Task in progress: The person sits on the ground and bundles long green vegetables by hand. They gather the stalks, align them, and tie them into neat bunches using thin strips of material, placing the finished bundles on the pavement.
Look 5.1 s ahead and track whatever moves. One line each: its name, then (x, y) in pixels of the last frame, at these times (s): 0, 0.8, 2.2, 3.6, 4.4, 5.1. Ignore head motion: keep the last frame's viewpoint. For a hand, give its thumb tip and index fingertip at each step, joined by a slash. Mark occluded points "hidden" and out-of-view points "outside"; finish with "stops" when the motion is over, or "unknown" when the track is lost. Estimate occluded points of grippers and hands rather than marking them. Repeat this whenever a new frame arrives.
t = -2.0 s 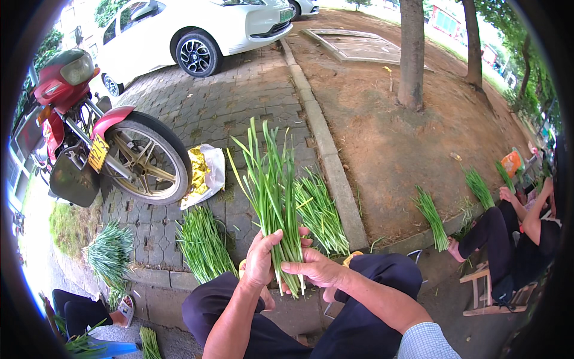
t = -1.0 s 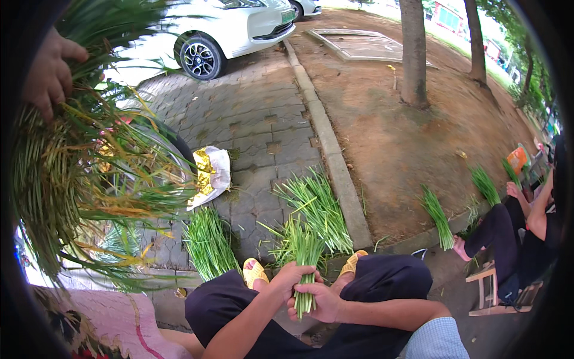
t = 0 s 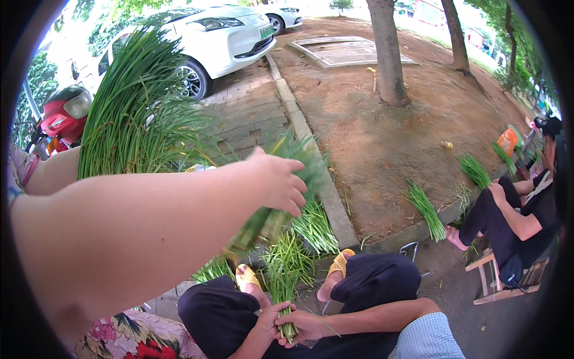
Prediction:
small bunch of green chives: (283, 287) (281, 294) (274, 279) (249, 227) (265, 228) (275, 234)
left hand: (288, 301)/(294, 305) (286, 303)/(290, 308) (286, 301)/(289, 301) (277, 258)/(274, 255) (285, 263)/(281, 252) (293, 267)/(289, 256)
right hand: (276, 321)/(274, 329) (274, 322)/(275, 332) (274, 326)/(274, 332) (288, 272)/(273, 275) (284, 249)/(283, 238) (288, 250)/(286, 242)

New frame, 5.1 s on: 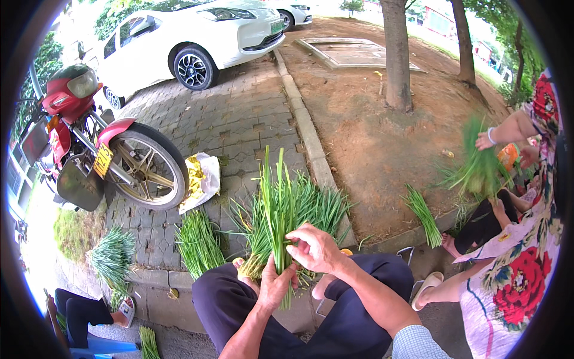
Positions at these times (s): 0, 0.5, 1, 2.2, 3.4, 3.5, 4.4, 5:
small bunch of green chives: (279, 229) (282, 229) (270, 232) (227, 237) (289, 231) (289, 230) (265, 239) (267, 242)
left hand: (295, 264)/(291, 252) (296, 265)/(292, 253) (284, 264)/(278, 256) (244, 257)/(238, 251) (281, 269)/(274, 251) (283, 271)/(276, 251) (280, 277)/(278, 271) (278, 283)/(276, 275)
right hand: (292, 246)/(290, 238) (295, 237)/(297, 235) (314, 218)/(316, 217) (297, 292)/(293, 289) (278, 252)/(267, 248) (278, 253)/(267, 248) (319, 206)/(320, 198) (318, 217)/(315, 210)

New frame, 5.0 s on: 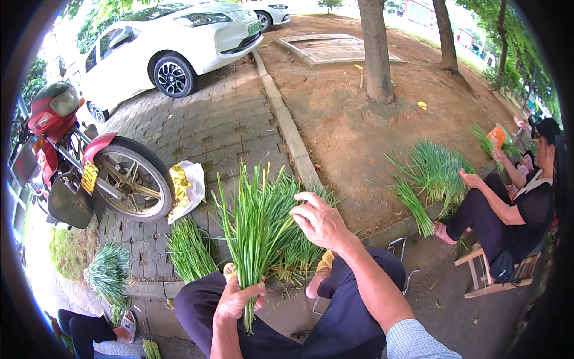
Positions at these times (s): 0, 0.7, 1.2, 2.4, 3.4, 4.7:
small bunch of green chives: (250, 247) (181, 245) (167, 240) (171, 236) stops
large pile of untrimmed chives: (291, 229) (291, 229) (238, 214) (285, 208) (297, 211) (297, 211)
left hand: (264, 287)/(262, 279) (200, 270)/(199, 266) (184, 265)/(186, 264) (189, 265)/(191, 262) stops
right hand: (298, 218)/(295, 212) (274, 276)/(268, 260) (256, 280)/(238, 268) (329, 249)/(329, 248) (320, 248)/(317, 242) (323, 250)/(333, 252)

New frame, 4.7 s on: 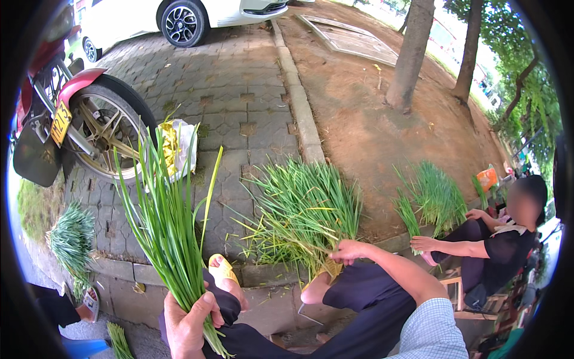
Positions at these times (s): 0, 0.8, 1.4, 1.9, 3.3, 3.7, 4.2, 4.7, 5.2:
small bunch of green chives: (175, 247) (175, 254) (174, 255) (177, 254) (166, 248) (154, 235) (153, 230) (153, 240) (163, 251)
wisp of dry withered stalks: (326, 252) (341, 234) (362, 221) (393, 197) (335, 31) (297, 92) (296, 89) (274, 135) (274, 135)
left hand: (209, 294)/(202, 286) (208, 295)/(203, 286) (209, 294)/(204, 284) (210, 292)/(204, 282) (204, 289)/(199, 282) (194, 284)/(197, 284) (193, 278)/(195, 274) (191, 284)/(187, 278) (197, 282)/(193, 274)
right hand: (330, 257)/(338, 260) (348, 232)/(348, 237) (372, 214)/(367, 220) (418, 184)/(410, 188) (355, 6)/(348, 10) (289, 81)/(291, 85) (291, 79)/(295, 77) (308, 121)/(310, 121) (341, 211)/(343, 216)

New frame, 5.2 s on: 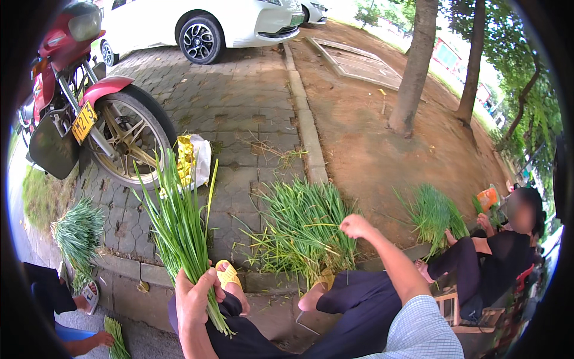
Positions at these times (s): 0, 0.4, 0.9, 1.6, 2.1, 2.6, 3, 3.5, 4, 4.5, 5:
small bunch of green chives: (187, 242) (189, 248) (195, 241) (194, 242) (197, 246) (212, 247) (221, 250) (238, 252) (223, 258) (210, 254) (206, 254)
left hand: (213, 270)/(210, 265) (217, 275)/(213, 269) (221, 269)/(216, 264) (222, 272)/(216, 266) (224, 272)/(219, 266) (232, 281)/(231, 270) (237, 293)/(237, 282) (251, 299)/(249, 289) (242, 285)/(240, 278) (233, 281)/(230, 274) (232, 283)/(228, 276)
right hand: (341, 226)/(342, 231) (319, 257)/(326, 242) (352, 253)/(353, 250) (325, 250)/(329, 249) (344, 253)/(347, 250) (328, 221)/(326, 221) (310, 221)/(315, 224) (309, 229)/(305, 206) (308, 240)/(308, 238) (293, 251)/(293, 249) (287, 248)/(286, 247)

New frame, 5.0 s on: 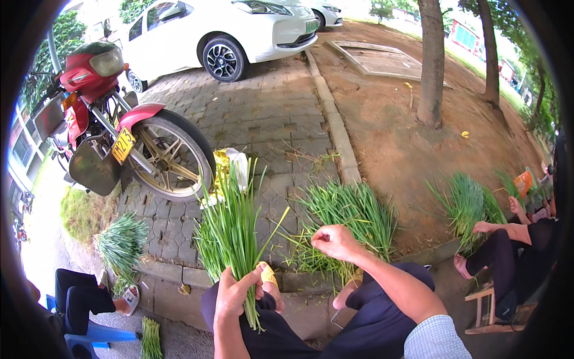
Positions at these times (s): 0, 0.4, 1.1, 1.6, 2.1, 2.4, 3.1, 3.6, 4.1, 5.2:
small bunch of green chives: (236, 247) (249, 241) (276, 251) (278, 253) (275, 253) (269, 252) (263, 250) (254, 246) (239, 253) (231, 248)
left hand: (258, 272)/(256, 266) (266, 279)/(265, 273) (281, 296)/(283, 297) (283, 292)/(284, 296) (280, 292)/(278, 295) (277, 288)/(280, 292) (271, 277)/(270, 280) (265, 277)/(265, 278) (253, 272)/(261, 265) (253, 259)/(250, 248)
right hand: (314, 243)/(314, 242) (306, 253)/(302, 251) (325, 175)/(325, 166) (332, 179)/(331, 179) (340, 183)/(339, 184) (346, 182)/(345, 182) (355, 179)/(352, 183) (332, 221)/(327, 219) (314, 257)/(314, 257) (285, 320)/(292, 317)

